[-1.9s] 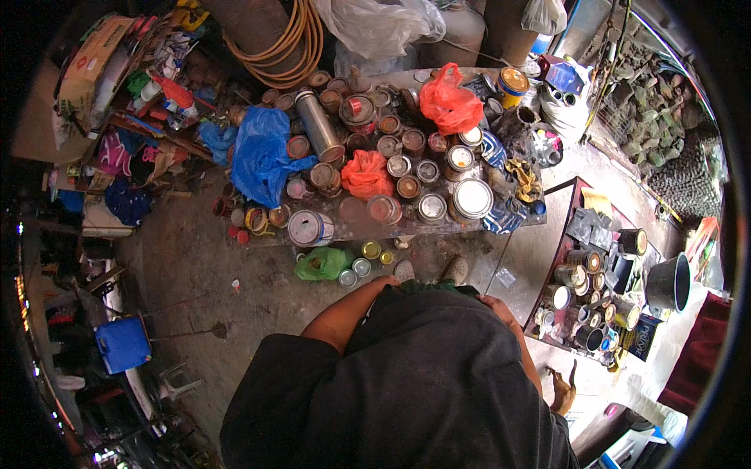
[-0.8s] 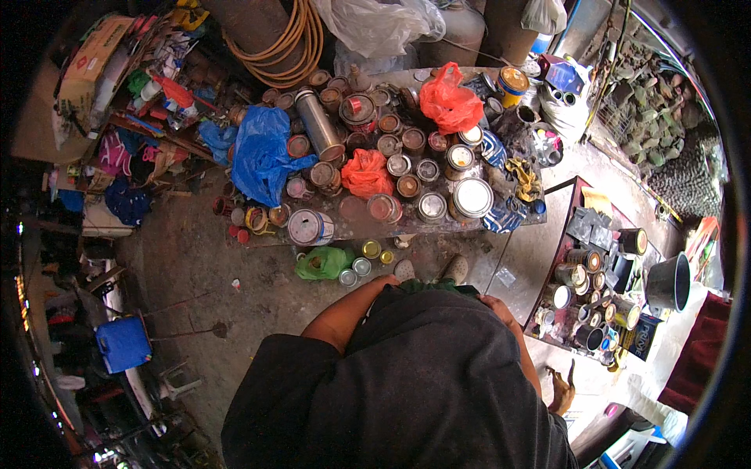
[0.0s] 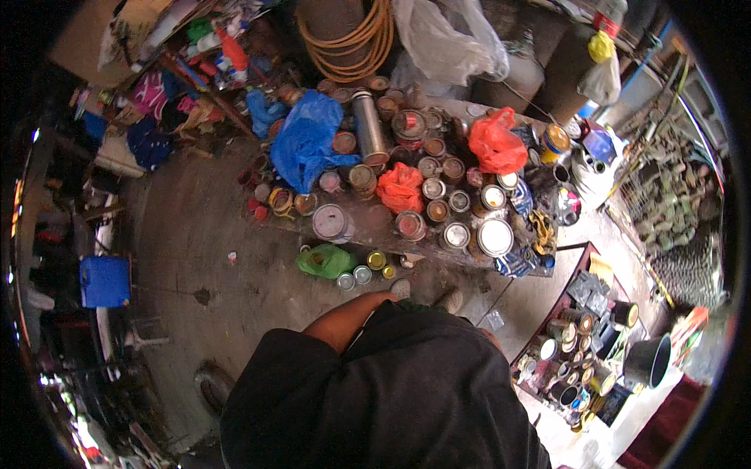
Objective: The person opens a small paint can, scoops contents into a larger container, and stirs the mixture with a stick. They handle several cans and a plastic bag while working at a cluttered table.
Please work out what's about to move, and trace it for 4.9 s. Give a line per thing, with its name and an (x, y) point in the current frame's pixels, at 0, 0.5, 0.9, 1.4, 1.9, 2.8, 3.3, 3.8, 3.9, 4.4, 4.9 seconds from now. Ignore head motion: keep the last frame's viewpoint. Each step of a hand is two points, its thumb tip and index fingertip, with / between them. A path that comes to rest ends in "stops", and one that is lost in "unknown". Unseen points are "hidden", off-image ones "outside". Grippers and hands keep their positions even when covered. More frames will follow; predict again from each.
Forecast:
left hand: (398, 304)/(399, 307) (377, 313)/(378, 308) (374, 316)/(375, 315) (371, 323)/(373, 328) (343, 351)/(347, 349) (269, 310)/(271, 311) (259, 314)/(261, 311) (159, 205)/(169, 189) (132, 215)/(136, 196) (36, 317)/(30, 312) (30, 336)/(30, 333)
right hand: (474, 328)/(469, 333) (473, 323)/(475, 322) (467, 341)/(467, 341) (439, 382)/(439, 382) (384, 417)/(383, 417) (122, 404)/(110, 395) (87, 359)/(72, 352) (51, 333)/(39, 333) (53, 336)/(40, 336) (56, 309)/(43, 311) (54, 295)/(41, 297)

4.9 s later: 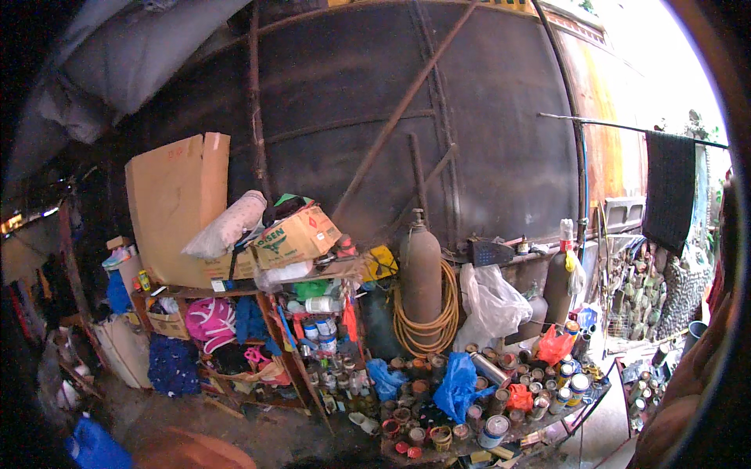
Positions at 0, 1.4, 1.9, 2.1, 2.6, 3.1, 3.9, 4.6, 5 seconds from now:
large blue plastic bag: (458, 386) (458, 386) (458, 386) (458, 386) (458, 386) (458, 386) (458, 386) (490, 384) (516, 409)
right hand: (557, 360)/(571, 342) (548, 390)/(565, 379) (541, 408)/(557, 401) (540, 413)/(556, 407) (511, 459)/(519, 459) outside (440, 396)/(440, 374) (480, 394)/(499, 378) (515, 415)/(518, 409)

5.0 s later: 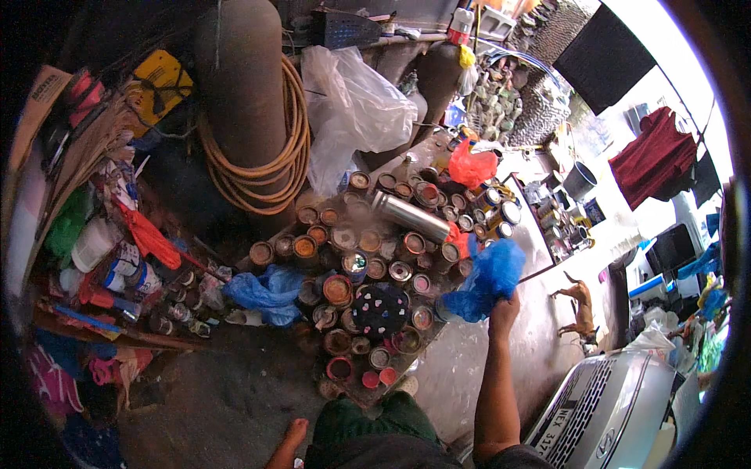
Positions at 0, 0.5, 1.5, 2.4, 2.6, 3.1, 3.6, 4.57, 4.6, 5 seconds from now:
large blue plastic bag: (488, 279) (420, 238) (398, 253) stops
left hand: (306, 420)/(306, 422) (303, 426)/(303, 426) (411, 426)/(393, 428) (503, 374)/(499, 369) (530, 341)/(517, 343) (509, 253)/(499, 253) (418, 239)/(410, 241) (528, 190)/(524, 187) (527, 189)/(524, 187) (535, 184)/(532, 182)
right hand: (497, 292)/(495, 281) (418, 276)/(429, 255) (491, 454)/(493, 450) (526, 394)/(521, 394) (536, 373)/(532, 374) (538, 310)/(535, 310) (546, 224)/(541, 223) (540, 188)/(537, 191) (540, 187)/(537, 191) (546, 178)/(535, 177)

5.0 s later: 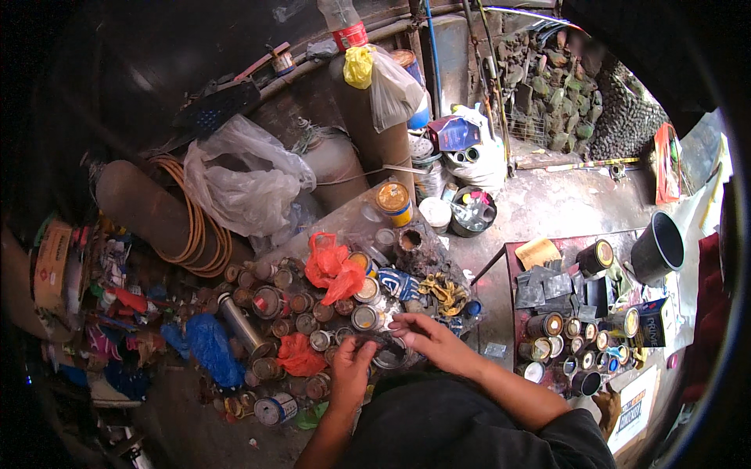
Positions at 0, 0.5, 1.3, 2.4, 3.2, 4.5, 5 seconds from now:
small dark flat scrap: (381, 342) (347, 351) (383, 351) (397, 438) outside (574, 466) (572, 417)
left hand: (369, 343)/(374, 335) (330, 336)/(337, 341) (370, 340)/(376, 348) (385, 442)/(390, 432) outside outside/(583, 457) (566, 422)/(570, 409)
right hand: (400, 340)/(394, 325) (395, 357)/(389, 355) (388, 358)/(390, 356) (397, 452)/(407, 436) outside (579, 468)/(581, 462) (579, 423)/(580, 417)

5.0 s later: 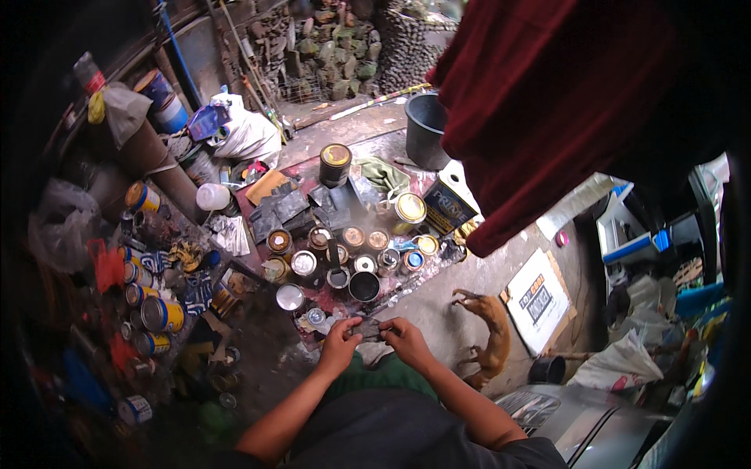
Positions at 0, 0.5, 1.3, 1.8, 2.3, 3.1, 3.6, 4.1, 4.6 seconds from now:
small dark flat scrap: (368, 329) (373, 304) hidden hidden hidden hidden hidden hidden hidden
left hand: (361, 337)/(359, 322) (361, 301)/(351, 277) (363, 306)/(346, 280) (384, 292)/(347, 280) (387, 294)/(348, 279) stops
right hand: (384, 334)/(383, 327) (381, 293)/(380, 284) (382, 295)/(383, 288) (382, 293)/(385, 288) (382, 283)/(381, 277) (356, 273)/(356, 265) (355, 274)/(353, 266) (354, 272)/(357, 272) (355, 271)/(358, 270)

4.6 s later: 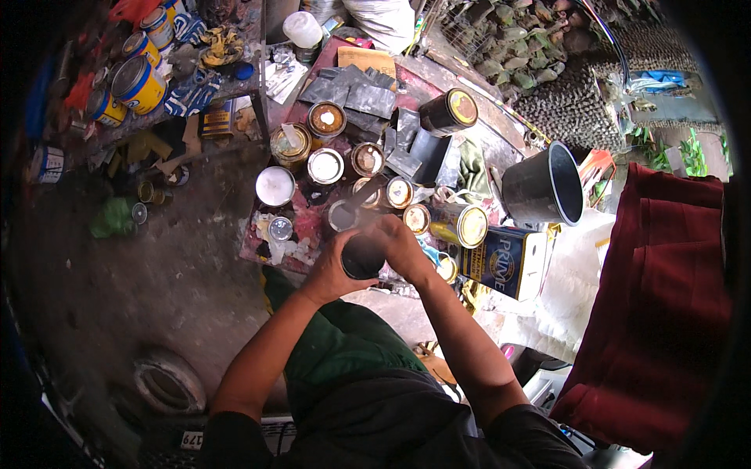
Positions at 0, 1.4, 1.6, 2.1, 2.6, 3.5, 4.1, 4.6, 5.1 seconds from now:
small dark flat scrap: hidden hidden hidden hidden (285, 338) (296, 328) (295, 324) (294, 311) (257, 294)
open can with dark interior: (363, 257) (341, 341) (315, 332) (278, 325) (221, 310) (250, 299) (248, 296) (238, 284) (197, 270)
flat stirring stick: (365, 193) (365, 193) (365, 193) (365, 193) (367, 187) (366, 230) (359, 240) (367, 248) (366, 248)
left hand: (374, 283)/(359, 230) (355, 361)/(341, 300) (328, 359)/(316, 292) (282, 349)/(278, 281) (246, 338)/(214, 267) (269, 331)/(242, 256) (267, 328)/(240, 253) (263, 317)/(229, 242) (227, 299)/(186, 230)
right hand: (367, 230)/(370, 230) (338, 386)/(346, 347) (306, 382)/(319, 344) (277, 365)/(290, 334) (356, 189)/(366, 184) (381, 243)/(387, 239) (381, 261)/(384, 253) (384, 274)/(391, 265) (379, 274)/(383, 271)

